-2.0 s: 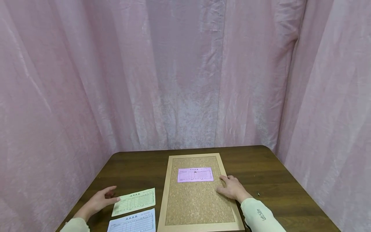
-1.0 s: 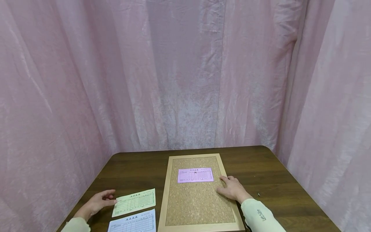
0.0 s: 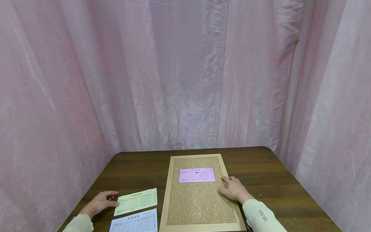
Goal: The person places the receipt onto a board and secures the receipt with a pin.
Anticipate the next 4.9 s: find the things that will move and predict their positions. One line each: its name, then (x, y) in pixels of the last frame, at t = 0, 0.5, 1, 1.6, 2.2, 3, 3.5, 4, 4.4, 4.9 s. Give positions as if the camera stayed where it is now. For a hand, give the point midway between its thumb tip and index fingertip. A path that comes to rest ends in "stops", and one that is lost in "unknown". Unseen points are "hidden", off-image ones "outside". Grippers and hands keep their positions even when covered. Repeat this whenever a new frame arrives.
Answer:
light green paper receipt: (136, 202) (136, 201) (137, 200) (136, 200) (136, 198) (133, 199) (134, 192) (137, 185) (140, 180) (150, 174)
left hand: (118, 198) (119, 198) (119, 198) (119, 199) (119, 201) (117, 194) (117, 186) (119, 179) (123, 174) (132, 169)

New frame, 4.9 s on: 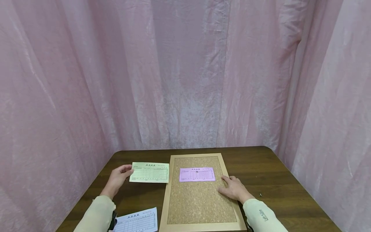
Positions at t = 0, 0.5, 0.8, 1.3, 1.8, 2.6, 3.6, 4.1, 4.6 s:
light green paper receipt: (150, 173) (159, 170) (163, 169) (171, 169) (180, 168) (191, 170) (196, 174) (197, 179) (198, 184)
left hand: (132, 168) (141, 165) (145, 165) (153, 164) (162, 165) (172, 165) (177, 171) (178, 176) (178, 181)
right hand: (218, 182) (218, 182) (218, 181) (221, 175) (217, 167) (208, 165) (212, 169) (213, 174) (213, 179)

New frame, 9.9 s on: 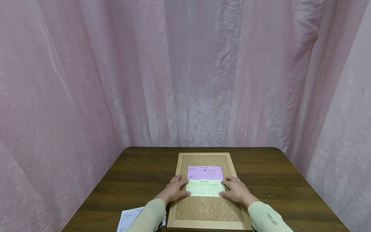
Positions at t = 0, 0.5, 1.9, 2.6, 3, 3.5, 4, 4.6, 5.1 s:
right hand: (218, 187) (218, 187) (224, 175) (234, 167) (245, 167) (258, 168) (267, 173) (270, 185) (269, 190)

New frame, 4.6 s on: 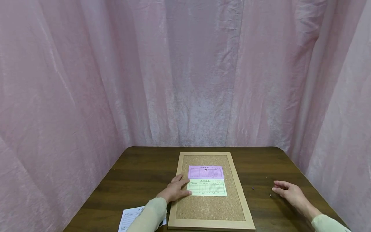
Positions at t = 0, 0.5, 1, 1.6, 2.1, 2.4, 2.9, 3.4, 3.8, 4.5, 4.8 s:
right hand: (271, 184) (270, 190) (269, 191) (269, 192) (267, 192) (266, 192) stops

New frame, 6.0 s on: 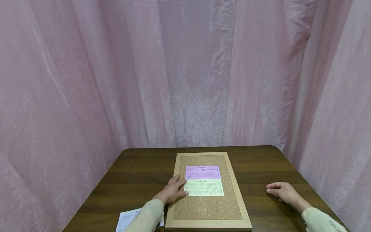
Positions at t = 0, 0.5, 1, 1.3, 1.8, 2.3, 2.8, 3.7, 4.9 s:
green push pin: (267, 189) (267, 189) (267, 189) (267, 188) (267, 188) (263, 184) (256, 181) (244, 179) (230, 177)
right hand: (264, 188) (264, 188) (264, 188) (264, 187) (264, 186) (260, 183) (253, 181) (241, 179) (227, 176)

